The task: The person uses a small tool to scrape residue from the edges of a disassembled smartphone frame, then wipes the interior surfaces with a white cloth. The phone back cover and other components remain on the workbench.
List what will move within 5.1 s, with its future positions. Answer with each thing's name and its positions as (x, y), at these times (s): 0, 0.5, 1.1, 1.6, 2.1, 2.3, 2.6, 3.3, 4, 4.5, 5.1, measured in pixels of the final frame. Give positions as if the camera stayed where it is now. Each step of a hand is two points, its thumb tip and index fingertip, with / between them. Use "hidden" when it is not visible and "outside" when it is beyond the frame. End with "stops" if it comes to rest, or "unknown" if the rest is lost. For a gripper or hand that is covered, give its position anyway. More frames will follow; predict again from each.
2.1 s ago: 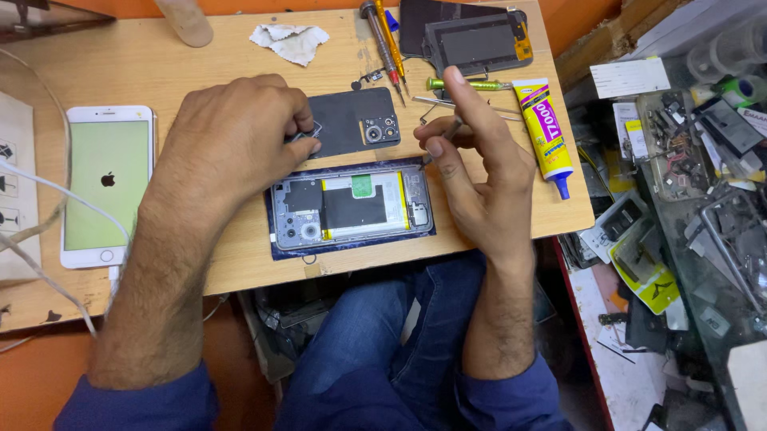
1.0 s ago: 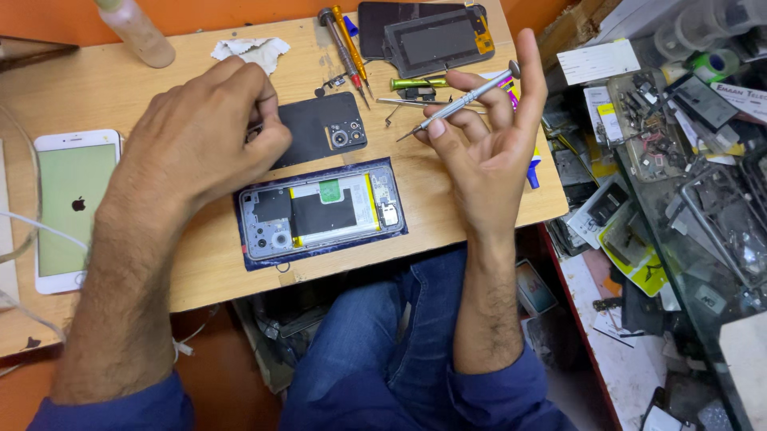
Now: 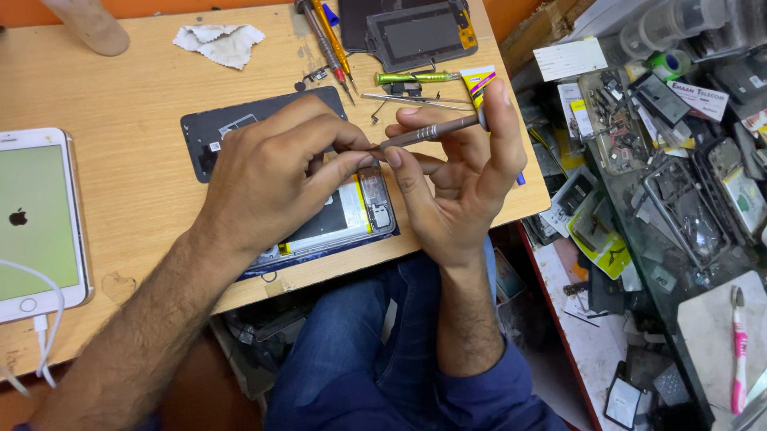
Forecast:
silver precision screwdriver: (434, 131) (420, 144) (416, 148) (397, 168) (395, 168) (402, 171) (394, 167) (397, 157) (435, 139) (430, 141) (429, 142)
left hand: (368, 165)/(355, 147) (310, 100)/(284, 80) (253, 72)/(244, 81) (243, 111)/(240, 110) (247, 148)/(252, 137) (244, 146)/(238, 141) (244, 115)/(232, 114) (321, 147)/(284, 143) (353, 174)/(329, 157) stops
right hand: (395, 149)/(502, 91) (405, 165)/(455, 95) (400, 168)/(442, 105) (377, 183)/(411, 124) (370, 177)/(410, 120) (380, 175)/(412, 124) (375, 167)/(399, 116) (375, 172)/(416, 96) (394, 142)/(542, 92) (392, 148)/(528, 99) (393, 155)/(519, 105)

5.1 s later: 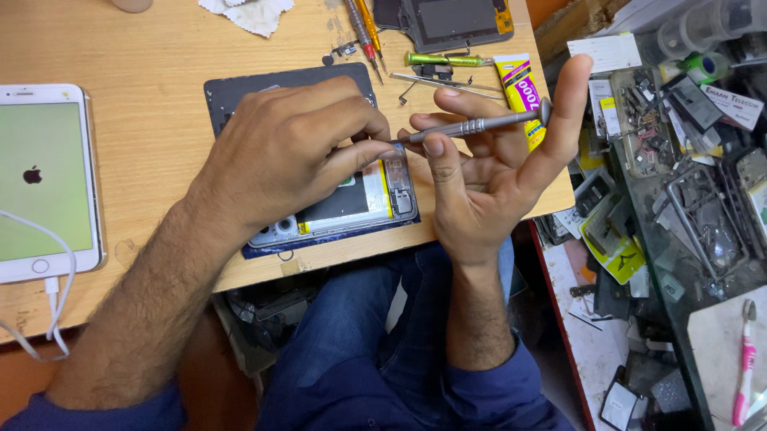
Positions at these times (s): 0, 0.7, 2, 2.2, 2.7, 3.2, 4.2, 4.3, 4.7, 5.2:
silver precision screwdriver: (473, 126) (457, 139) (441, 158) (442, 165) (438, 169) (510, 153) (462, 151) (461, 151) (464, 153) (474, 158)
left hand: (391, 157)/(369, 139) (330, 75)/(305, 60) (299, 131)/(296, 117) (308, 141)/(308, 123) (322, 98)/(310, 87) (368, 120)/(366, 105) (403, 137)/(404, 126) (404, 144)/(404, 129) (407, 148)/(394, 122) (395, 140)/(388, 131)
right hand: (434, 136)/(574, 93) (429, 157)/(518, 68) (429, 168)/(452, 120) (417, 165)/(451, 108) (438, 151)/(455, 96) (488, 133)/(510, 74) (416, 134)/(420, 130) (417, 136)/(421, 131) (418, 137)/(419, 133) (415, 137)/(417, 136)

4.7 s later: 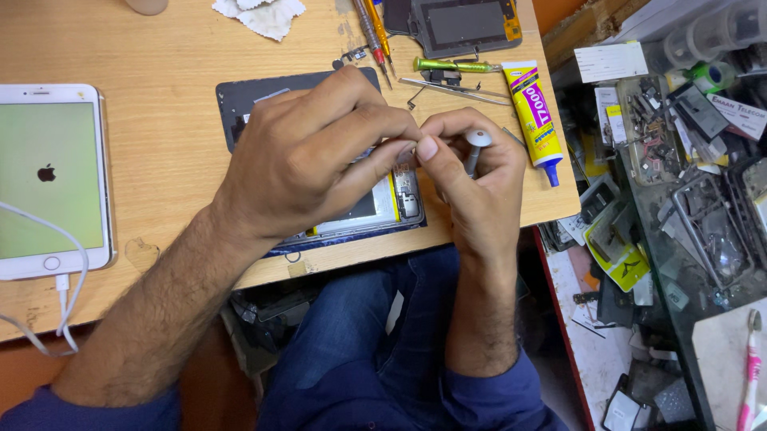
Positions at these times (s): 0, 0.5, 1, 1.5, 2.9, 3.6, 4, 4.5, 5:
silver precision screwdriver: (472, 159) (482, 164) (464, 170) (482, 175) (500, 130) (523, 147) (522, 146) (531, 151) (475, 187)
left hand: (416, 153)/(404, 127) (404, 145)/(397, 136) (400, 139)/(385, 135) (363, 83)/(349, 88) (395, 119)/(391, 100) (410, 153)/(396, 135) (415, 157)/(398, 135) (420, 189)/(405, 103) (319, 78)/(286, 73)
right hand: (426, 142)/(427, 137) (423, 141)/(424, 140) (406, 147)/(409, 144) (467, 131)/(461, 141) (507, 128)/(514, 74) (477, 142)/(639, 144) (473, 142)/(625, 144) (484, 141)/(639, 155) (437, 203)/(526, 149)

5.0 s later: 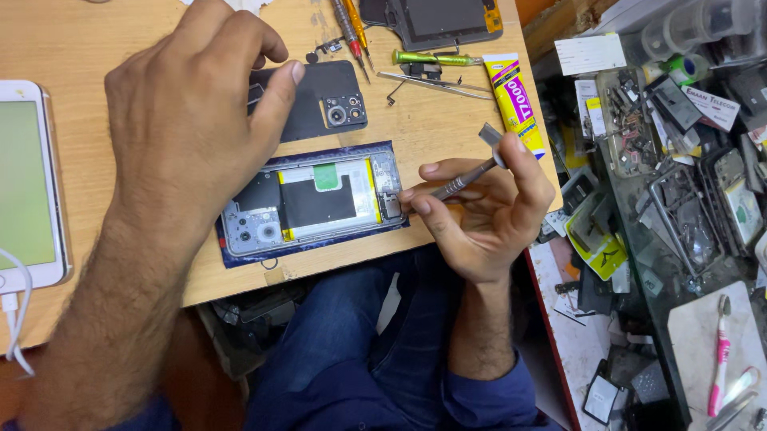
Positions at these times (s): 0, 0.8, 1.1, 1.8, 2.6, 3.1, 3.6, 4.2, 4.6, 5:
silver precision screwdriver: (460, 182) (431, 200) (434, 189) (445, 195) (499, 151) (490, 160) (489, 161) (444, 185) (425, 196) (438, 190)
left hand: (296, 71)/(260, 66) (268, 74)/(260, 76) (283, 107)/(267, 99) (321, 85)/(281, 99) (403, 187)/(385, 159) (401, 182)/(386, 155) (404, 187)/(390, 158) (365, 143)/(334, 124) (345, 108)/(322, 95) (265, 35)/(253, 42)
right hand: (422, 199)/(511, 142) (405, 215)/(461, 171) (411, 206)/(454, 166) (411, 199)/(456, 154) (464, 163)/(606, 134) (455, 166)/(589, 143) (443, 167)/(582, 143) (418, 204)/(486, 140) (397, 214)/(455, 167) (412, 191)/(449, 143)

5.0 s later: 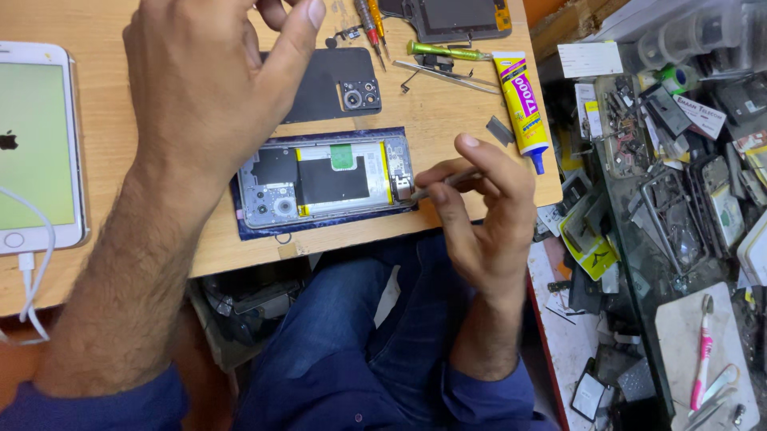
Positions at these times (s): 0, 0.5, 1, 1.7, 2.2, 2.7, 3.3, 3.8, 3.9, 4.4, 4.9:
silver precision screwdriver: (448, 182) (450, 189) (462, 162) (235, 17) stops
small white cloth: outside outside outside outside outside outside (486, 308) (417, 182) (416, 168) (412, 140) (413, 131)
left hand: (295, 19)/(282, 26) outside/(232, 40) outside outside outside outside (455, 332)/(435, 321) (387, 223)/(364, 144) (386, 224)/(363, 146) (384, 219)/(360, 140) (387, 217)/(362, 134)
right hand: (424, 181)/(465, 134) (424, 194)/(461, 164) (439, 163)/(537, 74) outside outside outside (509, 283)/(487, 292) (438, 229)/(420, 182) (438, 216)/(421, 169) (440, 209)/(416, 146) (439, 200)/(416, 147)

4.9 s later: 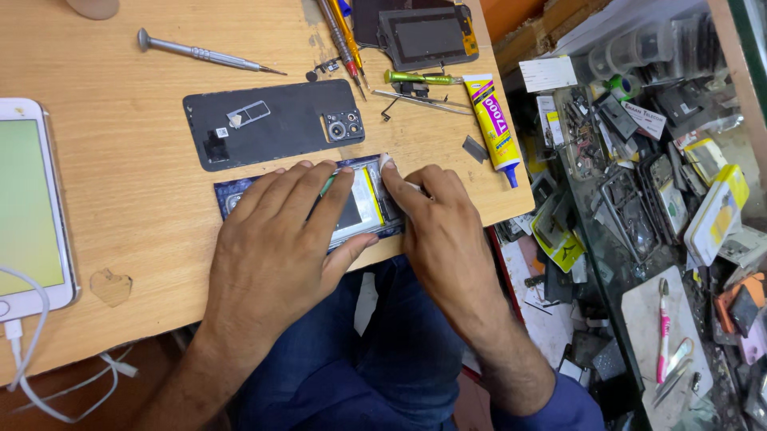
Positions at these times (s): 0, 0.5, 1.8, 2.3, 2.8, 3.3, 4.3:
small white cloth: (387, 163) (395, 194) (399, 216) (389, 179) (375, 159) (389, 182) (432, 362)
opened smartphone frame with exposed battery: (310, 208) (310, 208) (310, 208) (310, 208) (312, 218) (312, 219) (315, 228)
left hand: (371, 246)/(342, 172) (369, 243)/(339, 170) (366, 250)/(337, 179) (367, 256)/(339, 184) (368, 256)/(341, 186) (368, 255)/(341, 185) (426, 358)/(407, 348)
right hand: (416, 224)/(391, 177) (422, 242)/(393, 195) (421, 252)/(394, 208) (408, 214)/(382, 169) (404, 199)/(375, 166) (411, 216)/(385, 183) (434, 363)/(431, 354)

